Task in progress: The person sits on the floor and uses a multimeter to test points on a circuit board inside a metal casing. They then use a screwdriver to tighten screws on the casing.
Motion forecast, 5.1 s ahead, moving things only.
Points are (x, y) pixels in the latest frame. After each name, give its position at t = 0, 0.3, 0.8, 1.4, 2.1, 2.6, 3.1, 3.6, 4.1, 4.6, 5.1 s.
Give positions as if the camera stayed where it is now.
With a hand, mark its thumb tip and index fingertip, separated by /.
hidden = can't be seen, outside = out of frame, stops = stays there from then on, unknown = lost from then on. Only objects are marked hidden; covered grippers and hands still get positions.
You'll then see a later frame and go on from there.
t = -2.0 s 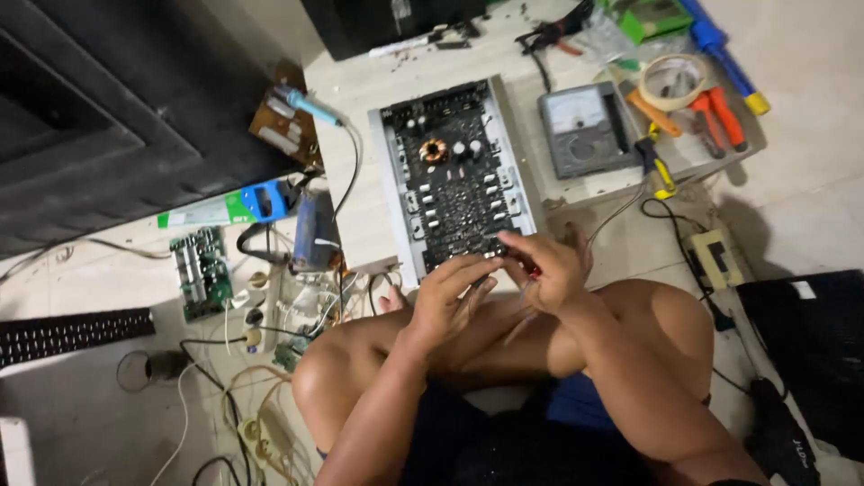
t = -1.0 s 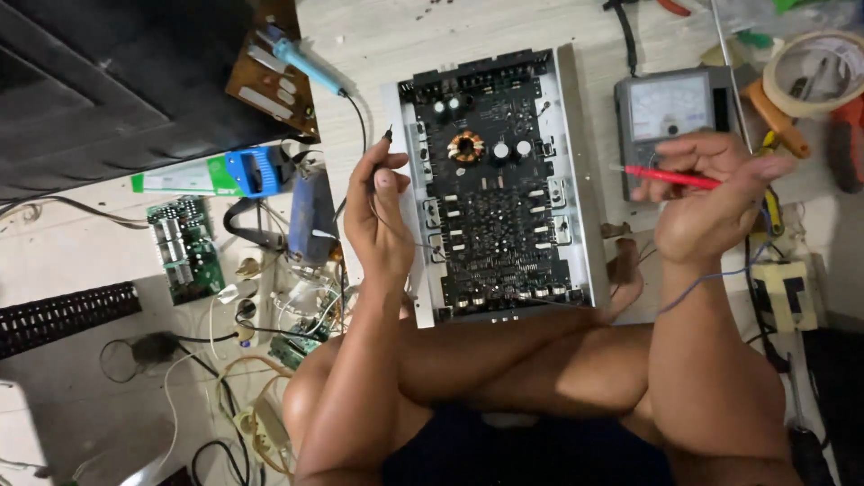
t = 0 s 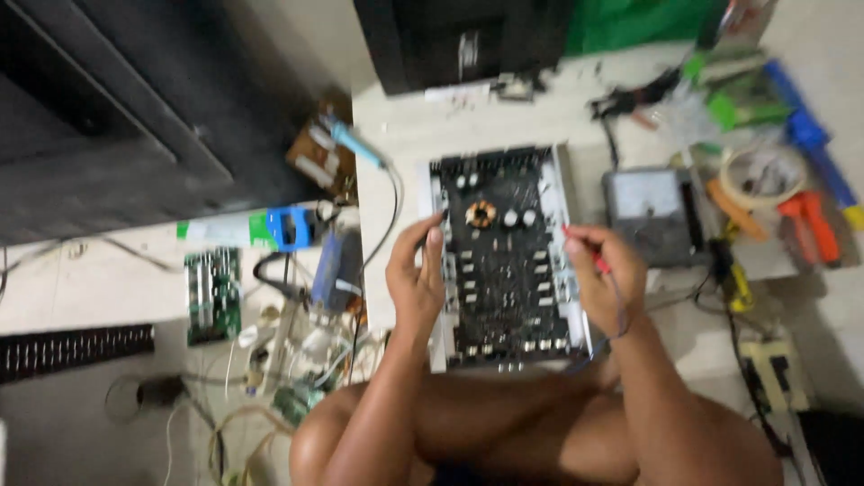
red multimeter probe: (589, 251) (586, 251) (585, 257) (585, 253) (577, 245) (600, 250) (576, 256) (571, 256) (532, 251) (517, 256) (516, 256)
black multimeter probe: (429, 234) (431, 239) (432, 245) (431, 248) (432, 243) (433, 261) (427, 251) (409, 248) (456, 244) (462, 246) (464, 248)
left hand: (433, 234)/(441, 219) (440, 236)/(446, 220) (441, 241)/(445, 226) (440, 241)/(445, 227) (441, 242)/(445, 225) (441, 261)/(439, 245) (441, 248)/(441, 235) (411, 250)/(412, 241) (470, 242)/(470, 233) (476, 245)/(476, 236) (477, 246)/(478, 237)
right hand: (571, 242)/(570, 231) (566, 243)/(567, 233) (565, 247)/(564, 236) (565, 247)/(565, 238) (561, 239)/(560, 231) (586, 243)/(584, 235) (558, 252)/(557, 245) (561, 253)/(559, 245) (519, 251)/(515, 244) (506, 256)/(504, 249) (506, 258)/(503, 252)

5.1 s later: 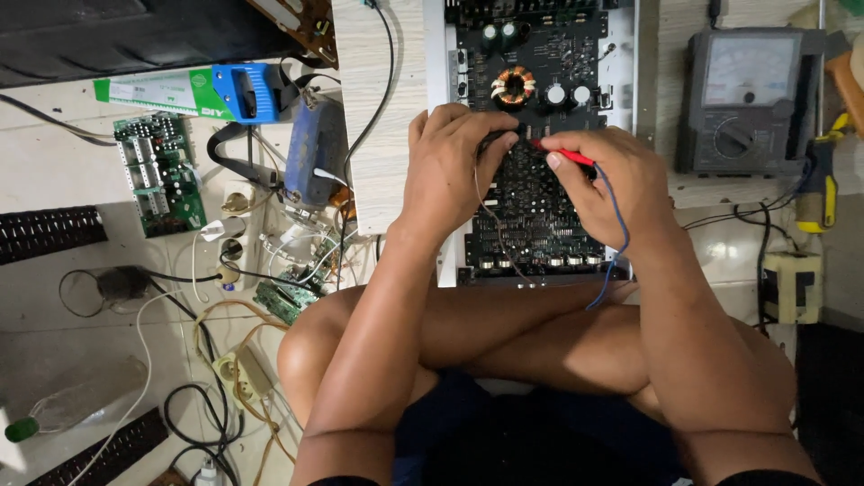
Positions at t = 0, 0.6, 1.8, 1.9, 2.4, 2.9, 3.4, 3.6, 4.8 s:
red multimeter probe: (566, 154) (572, 154) (574, 153) (574, 153) (574, 156) (575, 156) (581, 134) (580, 133) (573, 135)
left hand: (511, 136)/(513, 123) (516, 138)/(517, 127) (514, 135)/(517, 128) (516, 136)/(517, 128) (514, 138)/(517, 128) (515, 136)/(518, 131) (501, 146)/(504, 138) (502, 146)/(504, 139) (508, 142)/(511, 136)
right hand: (551, 156)/(547, 147) (555, 156)/(550, 146) (557, 153)/(554, 145) (557, 153)/(552, 146) (556, 154)/(553, 147) (561, 154)/(555, 148) (574, 141)/(569, 130) (571, 135)/(564, 124) (565, 139)/(560, 127)

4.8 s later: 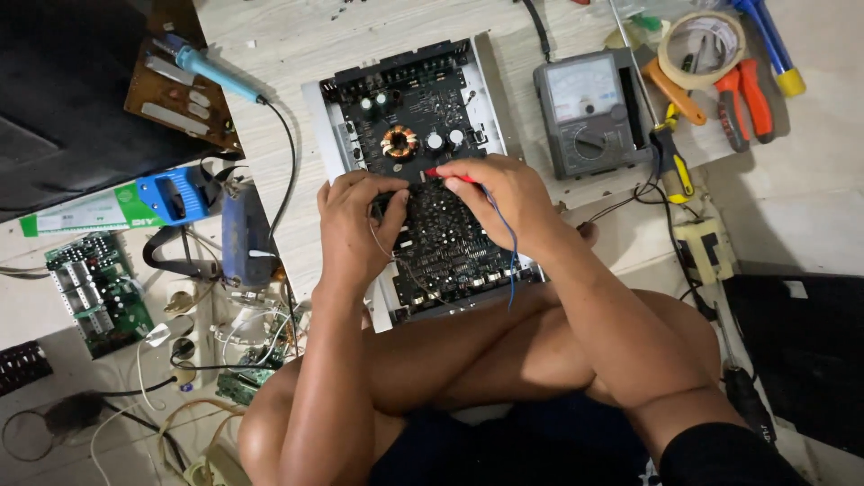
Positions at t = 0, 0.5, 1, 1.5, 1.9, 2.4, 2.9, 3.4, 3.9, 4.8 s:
red multimeter probe: (451, 175) (461, 172) (455, 174) (459, 176) (465, 168) (456, 182) (452, 181) (451, 181) (542, 150) (510, 176)
black multimeter probe: (385, 197) (375, 190) (373, 192) (375, 192) (370, 191) (383, 196) (382, 195) (381, 196) (359, 199) (346, 198)
left hand: (404, 192)/(405, 187) (396, 187)/(394, 178) (393, 188)/(393, 178) (396, 187)/(398, 176) (388, 185)/(388, 178) (399, 192)/(401, 186) (398, 192)/(402, 184) (397, 191)/(400, 184) (377, 191)/(375, 187) (363, 197)/(356, 182)
right hand: (445, 180)/(439, 172) (455, 175)/(447, 169) (451, 178)/(446, 175) (451, 174)/(445, 172) (461, 174)/(455, 164) (448, 186)/(445, 181) (443, 185)/(440, 180) (442, 184)/(439, 182) (536, 150)/(521, 140) (498, 179)/(493, 168)

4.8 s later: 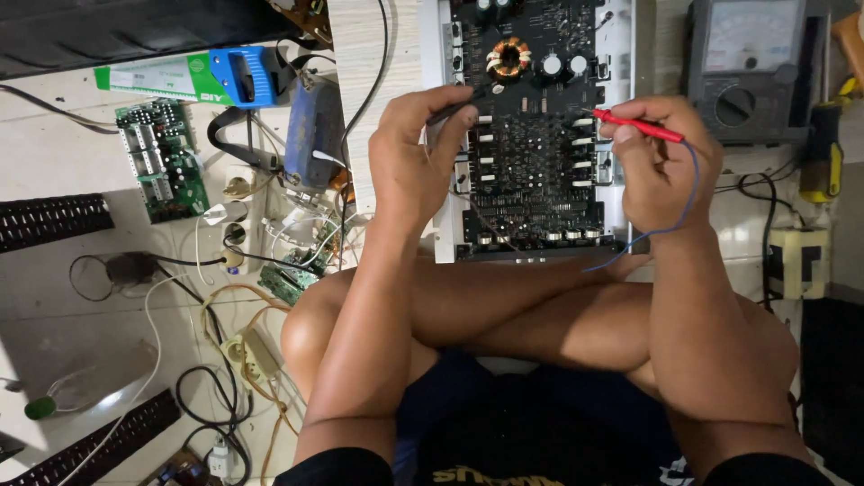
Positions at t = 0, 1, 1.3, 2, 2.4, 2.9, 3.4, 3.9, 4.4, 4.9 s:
red multimeter probe: (639, 127) (682, 94) (671, 105) (584, 193) (571, 195) stops
black multimeter probe: (447, 112) (435, 102) (454, 111) (487, 178) stops
left hand: (467, 114)/(463, 95) (454, 101)/(453, 90) (474, 111)/(475, 102) (502, 184)/(503, 175) (504, 183)/(504, 174) (505, 179)/(506, 173) stops
right hand: (623, 127)/(620, 112) (672, 97)/(669, 82) (657, 104)/(658, 92) (568, 193)/(560, 186) (558, 191)/(549, 184) (560, 195)/(554, 190) stops

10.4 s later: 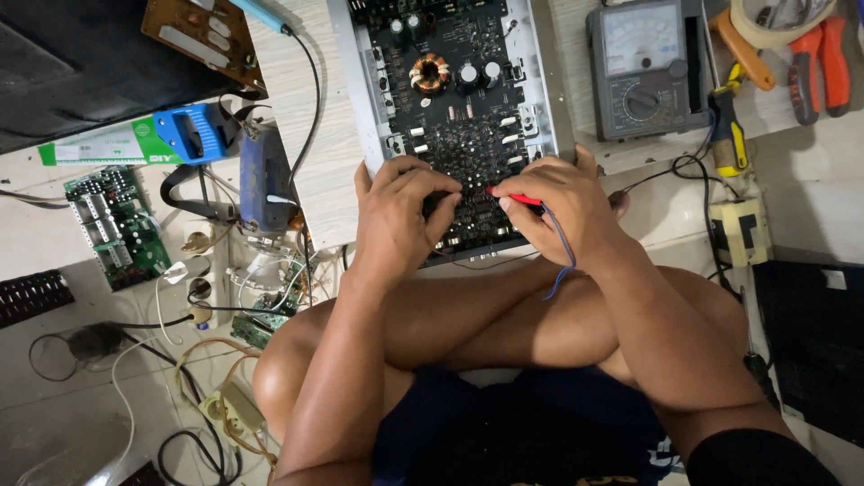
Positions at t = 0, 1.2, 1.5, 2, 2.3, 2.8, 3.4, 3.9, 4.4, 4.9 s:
amplifier circuit board in metal casing: (459, 116) (459, 116) (459, 116) (459, 116) (490, 124) (484, 155) (488, 157) (490, 162) (484, 161) (480, 159)
red multimeter probe: (517, 197) (541, 178) (607, 121) (590, 103) (684, 155) (687, 177) (691, 175) (695, 185) (684, 188) (672, 178)
black multimeter probe: (436, 198) (436, 188) (600, 104) (622, 82) (741, 166) (754, 197) (757, 191) (759, 212) (745, 217) (727, 196)
left hand: (455, 194)/(455, 190) (462, 188)/(455, 157) (388, 149)/(338, 114) (391, 148)/(348, 112) (395, 174)/(344, 122) (374, 197)/(335, 144) (367, 201)/(337, 146) (369, 200)/(342, 146) (368, 199)/(347, 147) (373, 193)/(344, 141)
right hand: (505, 195)/(499, 196) (522, 188)/(514, 173) (591, 119)/(584, 117) (585, 106)/(583, 108) (666, 170)/(668, 167) (672, 203)/(676, 191) (681, 195)/(685, 188) (675, 216)/(686, 204) (665, 220)/(675, 205) (658, 198)/(661, 192)

